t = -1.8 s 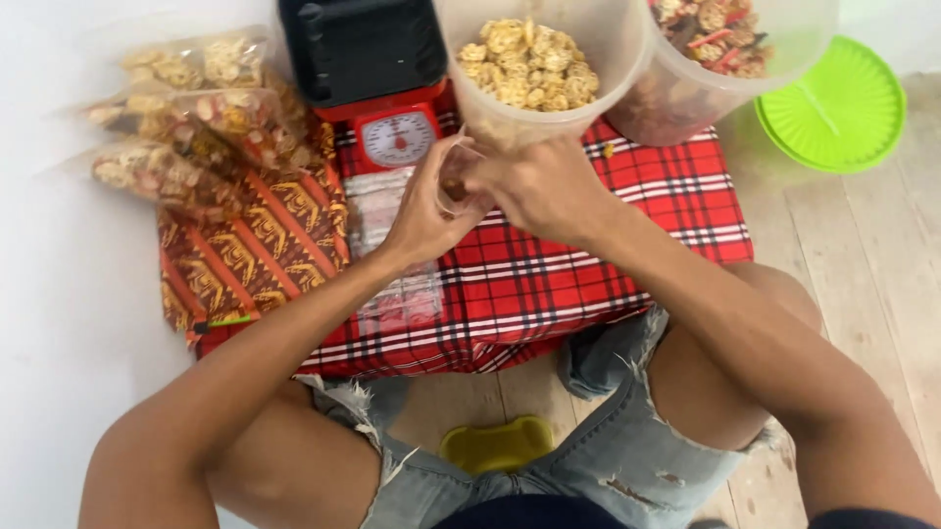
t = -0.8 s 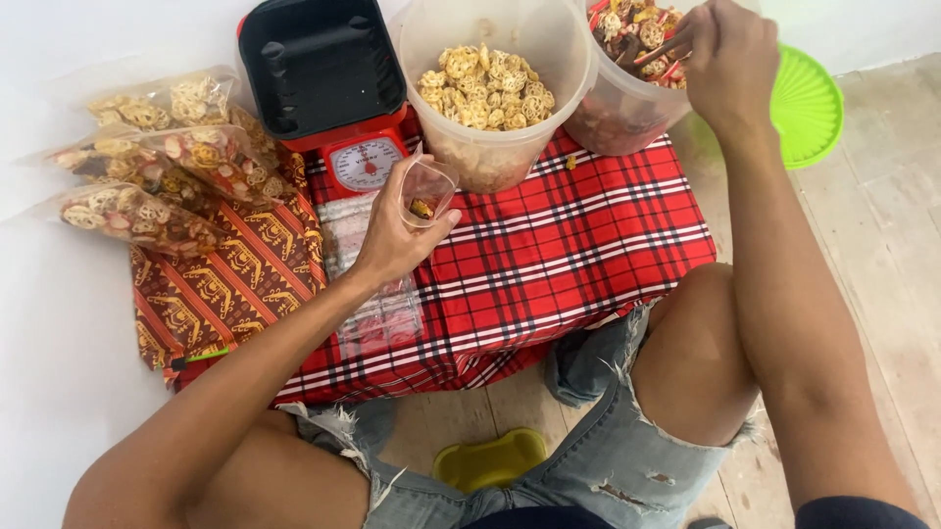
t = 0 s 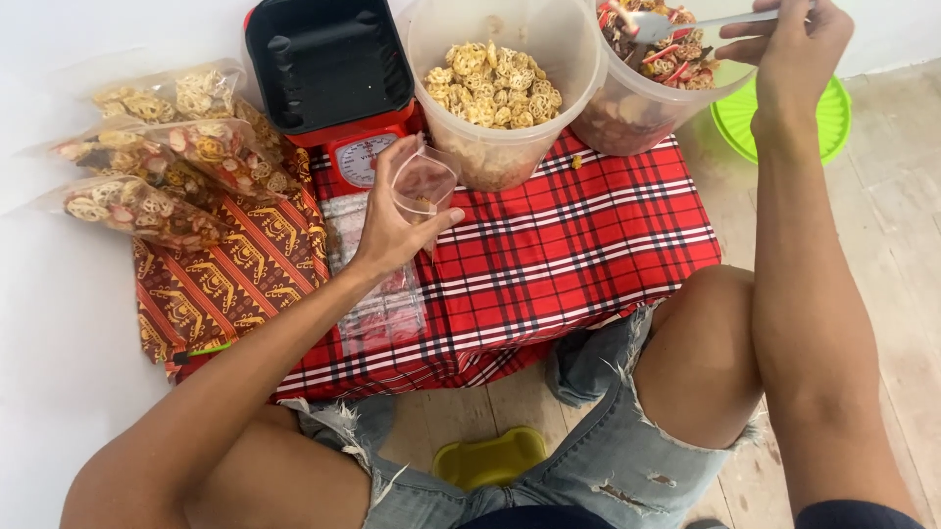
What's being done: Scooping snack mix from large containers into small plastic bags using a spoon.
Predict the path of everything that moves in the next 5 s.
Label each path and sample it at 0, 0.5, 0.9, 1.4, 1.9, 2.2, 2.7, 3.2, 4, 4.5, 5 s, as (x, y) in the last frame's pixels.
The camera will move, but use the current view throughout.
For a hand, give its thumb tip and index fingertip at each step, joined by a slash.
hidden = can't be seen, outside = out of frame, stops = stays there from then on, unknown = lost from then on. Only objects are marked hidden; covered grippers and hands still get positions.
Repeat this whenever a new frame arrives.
small clear zip bag: (425, 185) (429, 186) (434, 188) (436, 194) (437, 196) (436, 200) (432, 201) (441, 196) stops
metal spoon: (709, 22) (660, 26) (540, 122) (478, 157) hidden hidden hidden (700, 2) (688, 49) (689, 41) (683, 47)
left hand: (461, 211)/(415, 136) (466, 212)/(440, 153) (469, 220)/(438, 151) (472, 220)/(440, 152) (480, 228)/(453, 162) (478, 231)/(455, 164) (468, 226)/(456, 165) (465, 220)/(444, 158) stops
right hand: outside/(749, 15) outside/(708, 9) (584, 54)/(564, 84) (502, 116)/(489, 122) (448, 174)/(449, 175) (443, 188)/(446, 183) (440, 195)/(434, 199) outside/(804, 14) (742, 2)/(709, 37) (742, 4)/(718, 26) (745, 10)/(703, 32)

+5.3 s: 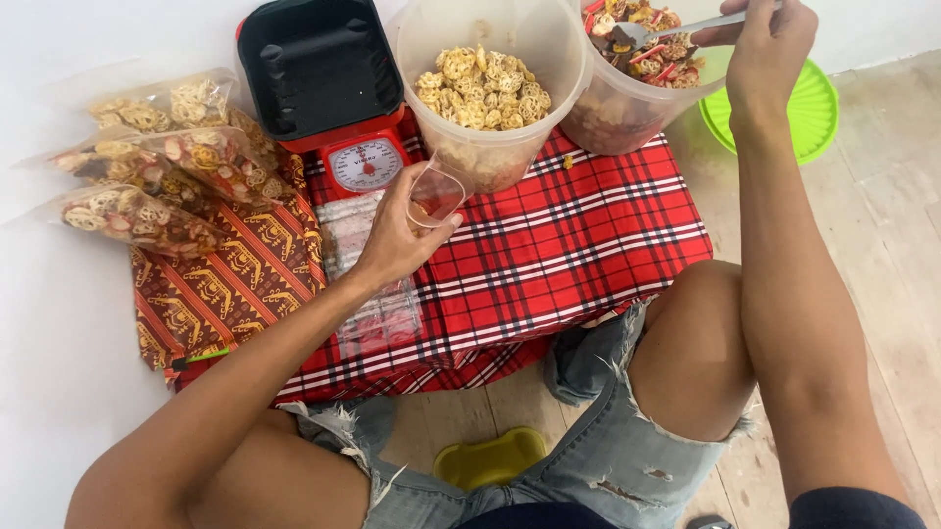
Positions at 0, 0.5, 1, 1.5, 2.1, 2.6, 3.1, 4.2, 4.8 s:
small clear zip bag: (435, 197) (436, 197) (436, 197) (433, 199) (428, 200) (436, 197) (436, 198) (418, 180) (427, 187)
metal spoon: (691, 26) (690, 18) (531, 118) hidden hidden (602, 21) (663, 46) (689, 19) (594, 55)
left hand: (459, 218)/(435, 161) (462, 219)/(436, 160) (459, 220)/(435, 162) (461, 224)/(438, 165) (467, 231)/(444, 167) (458, 222)/(435, 164) (459, 222)/(435, 166) (447, 208)/(415, 142) (453, 213)/(423, 150)
right hand: outside/(722, 15) outside/(729, 10) (570, 58)/(548, 92) (444, 191)/(446, 189) (433, 200)/(442, 196) outside/(672, 0) (690, 10)/(668, 37) outside/(727, 5) (657, 20)/(634, 31)

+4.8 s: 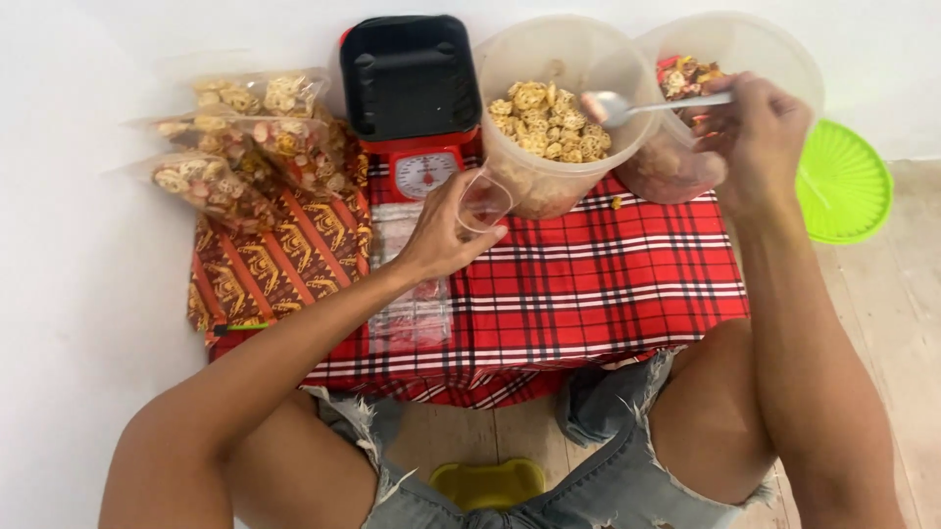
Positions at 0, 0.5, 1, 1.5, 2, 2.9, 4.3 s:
small clear zip bag: (482, 203) (479, 201) (478, 207) (474, 214) (483, 207) (488, 210) (497, 218)
metal spoon: (665, 106) (524, 181) hidden hidden hidden hidden hidden
left hand: (503, 231)/(485, 168) (502, 235)/(486, 173) (504, 239)/(492, 177) (497, 244)/(496, 182) (489, 247)/(456, 179) (473, 252)/(472, 208) (487, 262)/(487, 215)
right hand: (732, 83)/(708, 89) (542, 161)/(530, 169) (488, 203)/(491, 205) (475, 222)/(470, 224) (500, 195)/(506, 200) (508, 186)/(512, 193) (523, 191)/(533, 198)

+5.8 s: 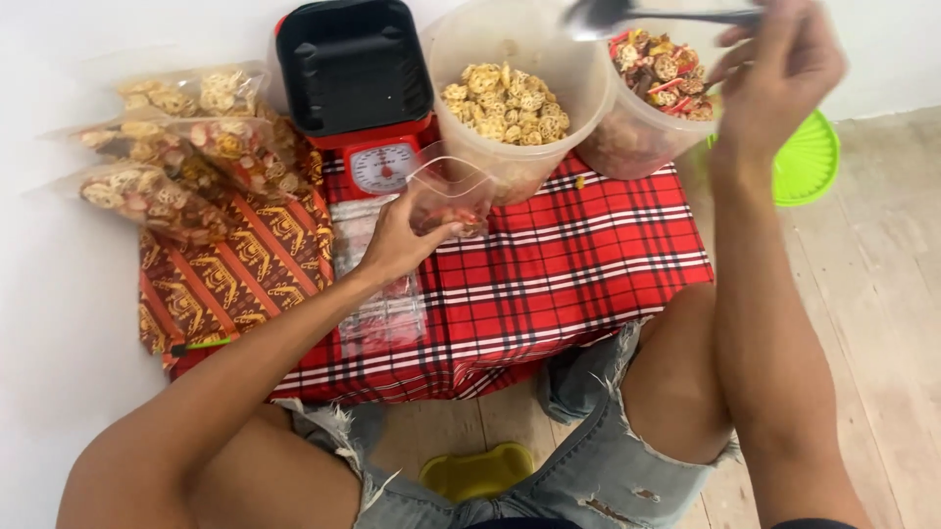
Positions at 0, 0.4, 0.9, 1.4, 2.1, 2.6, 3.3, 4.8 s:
metal spoon: (669, 16) (681, 78) (704, 72) (708, 66) (618, 76) (532, 117) (462, 171) (746, 46)
left hand: (457, 224)/(447, 204) (452, 224)/(443, 205) (463, 226)/(443, 178) (455, 221)/(446, 192) (462, 225)/(451, 192) (461, 222)/(450, 187) (464, 231)/(452, 187) (457, 235)/(449, 196)
right hand: outside/(751, 32) (724, 54)/(689, 76) (771, 43)/(730, 63) (780, 46)/(741, 59) (683, 43)/(656, 61) (582, 69)/(558, 95) (481, 166)/(477, 169) (853, 8)/(802, 26)

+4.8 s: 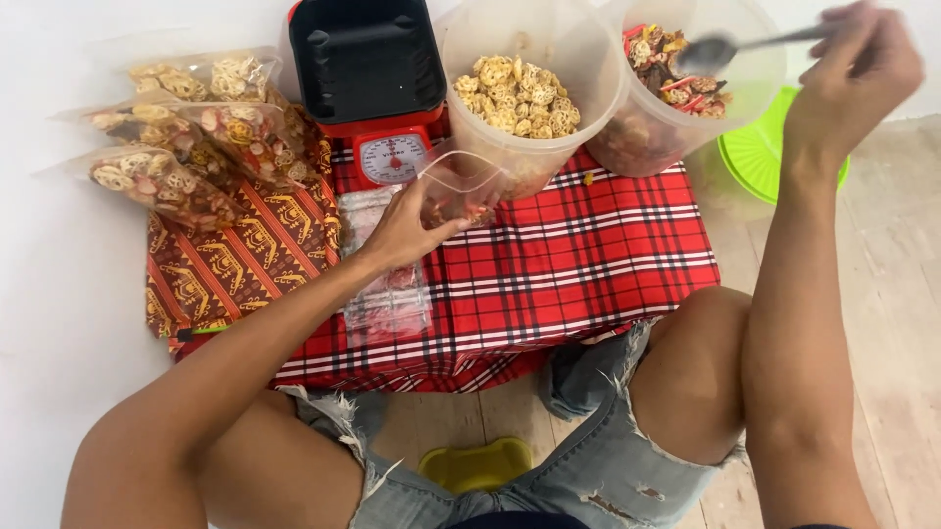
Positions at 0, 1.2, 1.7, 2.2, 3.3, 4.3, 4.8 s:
metal spoon: (765, 41) (692, 59) (563, 103) hidden hidden hidden (541, 94)
left hand: (465, 225)/(458, 185) (463, 214)/(438, 142) (468, 219)/(445, 147) (463, 231)/(444, 164) (460, 238)/(450, 190) (458, 238)/(454, 204) (451, 227)/(451, 177)
right hand: (876, 5)/(823, 22) (790, 17)/(740, 41) (631, 50)/(593, 80) (488, 169)/(498, 178) (483, 153)/(504, 169) (479, 176)/(492, 189) (615, 76)/(581, 92)

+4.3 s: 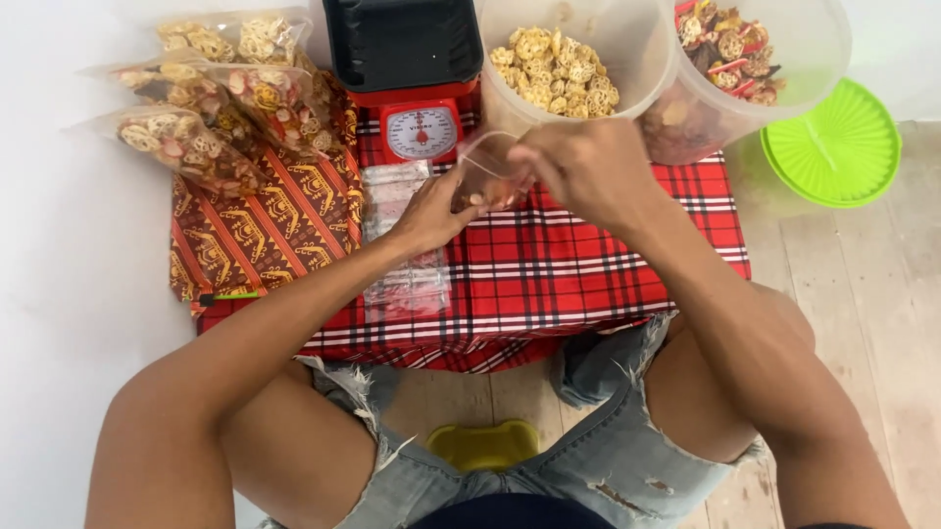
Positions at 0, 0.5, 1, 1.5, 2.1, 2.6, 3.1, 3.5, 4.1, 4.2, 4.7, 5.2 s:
metal spoon: hidden (590, 70) (755, 66) (769, 60) (794, 35) (645, 70) (533, 159) (568, 121) (627, 56) outside (757, 59) (775, 43)
left hand: (484, 219)/(481, 185) (476, 208)/(479, 156) (478, 203)/(485, 169) (479, 203)/(483, 164) (484, 207)/(485, 169) (487, 207)/(488, 171) (482, 217)/(480, 197) (487, 225)/(479, 196) (476, 214)/(473, 180) (478, 217)/(474, 182) (477, 217)/(474, 171) (478, 216)/(475, 168)
right hand: (514, 156)/(526, 171) (676, 53)/(633, 70) (817, 35)/(772, 58) (868, 23)/(808, 47) (893, 10)/(837, 31) (732, 17)/(684, 48) (543, 139)/(539, 147) (510, 163)/(522, 171) (733, 24)/(687, 35) outside/(814, 9) (812, 18)/(766, 51) (864, 16)/(813, 38)

